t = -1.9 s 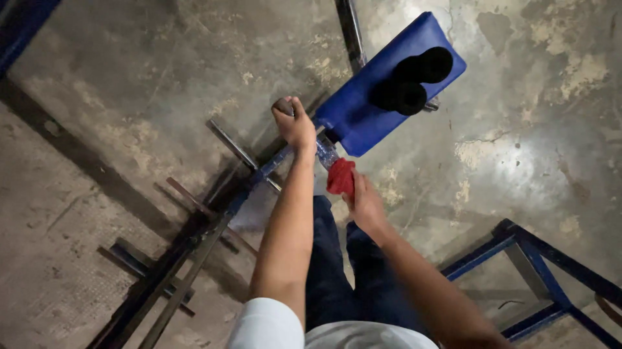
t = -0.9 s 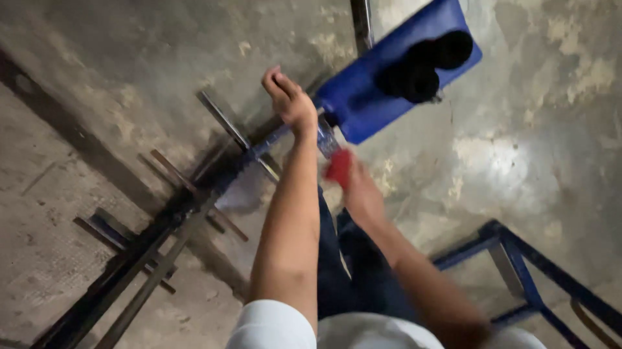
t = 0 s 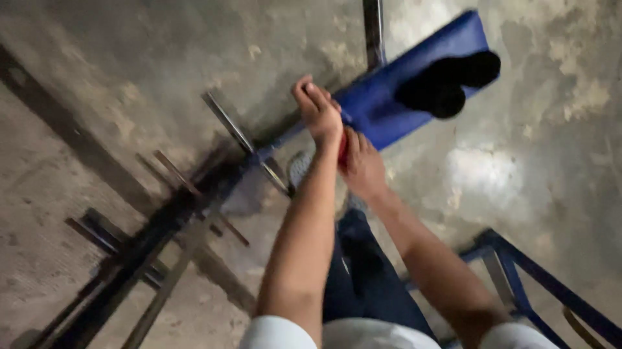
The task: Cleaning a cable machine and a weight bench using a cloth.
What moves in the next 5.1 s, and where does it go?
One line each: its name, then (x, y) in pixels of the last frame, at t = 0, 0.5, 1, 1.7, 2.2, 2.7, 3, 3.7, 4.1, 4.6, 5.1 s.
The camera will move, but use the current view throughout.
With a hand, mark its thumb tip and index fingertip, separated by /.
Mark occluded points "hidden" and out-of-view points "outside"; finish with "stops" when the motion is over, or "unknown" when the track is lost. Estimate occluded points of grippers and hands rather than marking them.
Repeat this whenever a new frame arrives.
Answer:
red cloth: (343, 147) (295, 84) (339, 113) (340, 127) (350, 134) (330, 178) (388, 168) (368, 164) (359, 163) (343, 171) (345, 151)
left hand: (308, 84)/(310, 78) (298, 124)/(284, 111) (320, 84)/(317, 78) (323, 131)/(323, 126) (349, 133)/(350, 126) (320, 171)/(321, 162) (370, 151)/(381, 144) (365, 110)/(372, 104) (363, 109)/(369, 103) (358, 108)/(364, 102) (354, 105)/(359, 102)
right hand: (335, 158)/(344, 128) (297, 101)/(308, 59) (335, 159)/(367, 127) (374, 153)/(386, 130) (367, 157)/(378, 133) (377, 154)/(376, 136) (399, 150)/(390, 139) (338, 143)/(339, 136) (362, 155)/(350, 158) (349, 151)/(333, 160) (341, 149)/(333, 154)

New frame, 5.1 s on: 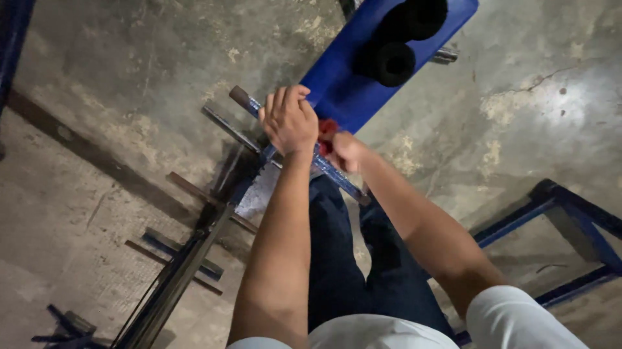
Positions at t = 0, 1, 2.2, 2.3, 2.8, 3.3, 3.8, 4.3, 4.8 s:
red cloth: (327, 137) (325, 106) (322, 141) (322, 148) (313, 154) (320, 155) (311, 158) (309, 148) (328, 149)
left hand: (300, 97)/(304, 92) (308, 99)/(305, 86) (330, 153)/(334, 132) (318, 155)/(320, 136) (304, 122)/(311, 127) (310, 130)/(320, 123) (300, 153)/(310, 137) (305, 147)/(313, 131) (318, 144)/(328, 128)
right hand: (322, 135)/(316, 142) (326, 129)/(337, 95) (303, 138)/(313, 145) (304, 138)/(313, 144) (295, 146)/(300, 145) (290, 145)/(295, 140) (286, 150)/(295, 146) (289, 152)/(300, 153) (301, 149)/(312, 152)

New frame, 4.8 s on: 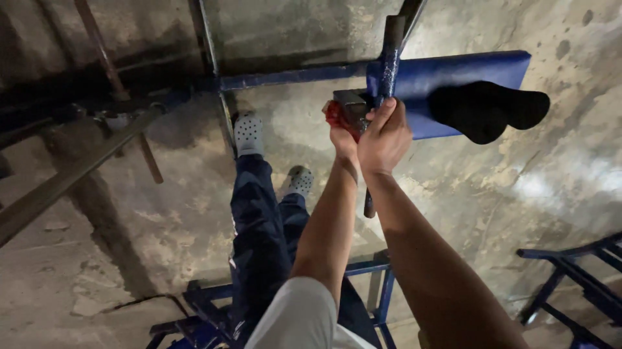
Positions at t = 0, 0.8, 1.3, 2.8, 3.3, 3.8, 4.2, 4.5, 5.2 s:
red cloth: (335, 115) (346, 118) (373, 147) hidden (369, 213) (469, 83) (436, 64) (441, 71) (432, 91)
black foam roller: (469, 116) (469, 116) (469, 116) (469, 116) (469, 116) (469, 116) (458, 133) (396, 182) (361, 215)
left hand: (330, 103)/(353, 97) (343, 113)/(360, 102) (354, 140)/(368, 136) (368, 194)/(347, 171) (376, 222)/(360, 200) (456, 101)/(460, 69) (434, 72)/(437, 45) (438, 77)/(443, 50) (432, 99)/(431, 80)
right hand: (391, 97)/(379, 107) (397, 94)/(384, 105) (391, 96)/(382, 105) (370, 79)/(369, 80) (399, 167)/(413, 145) (447, 124)/(492, 103) (432, 138)/(465, 125) (385, 193)/(407, 162) (351, 209)/(368, 184)

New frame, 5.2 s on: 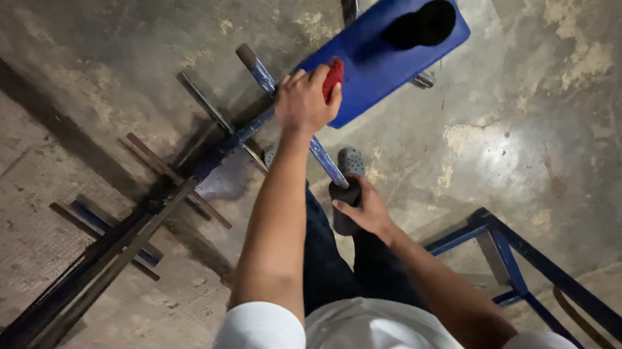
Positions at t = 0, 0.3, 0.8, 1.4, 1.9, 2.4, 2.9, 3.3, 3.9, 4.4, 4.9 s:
red cloth: (333, 79) (329, 75) (328, 73) (326, 71) (334, 82) (352, 89) (371, 98) (365, 99) (404, 53) (323, 54) outside
black foam roller: (345, 206) (337, 179) (319, 162) stops
black foam roller: (424, 25) (424, 25) (424, 25) outside outside (223, 35) (236, 45) stops
left hand: (338, 85)/(327, 71) (334, 81)/(320, 67) (333, 79)/(320, 66) (332, 81)/(319, 61) (336, 97)/(327, 73) (347, 112)/(340, 90) (364, 116)/(358, 86) (359, 115)/(354, 80) (294, 48)/(291, 34) (282, 41)/(279, 41) (286, 47)/(283, 46)
right hand: (337, 204)/(348, 174) (325, 189)/(342, 160) (329, 126)/(347, 89) (410, 16)/outside outside (228, 48)/(248, 9) (300, 93)/(309, 58) (378, 106)/(386, 78) (387, 69)/(433, 38) (321, 83)/(316, 49) outside

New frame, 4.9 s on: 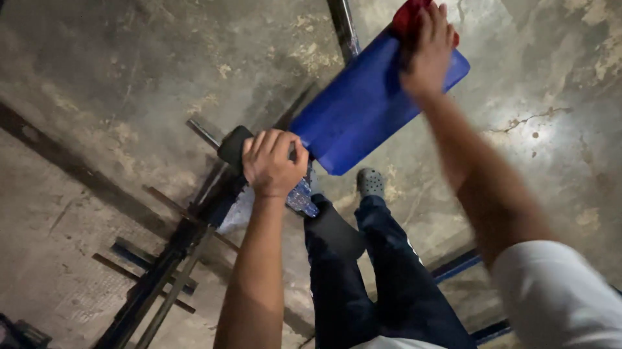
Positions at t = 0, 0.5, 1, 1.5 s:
red cloth: (416, 21) (376, 125) (345, 120) (431, 9)
right hand: (405, 50)/(416, 15) (380, 140)/(359, 131) (351, 136)/(338, 116) (411, 33)/(429, 10)

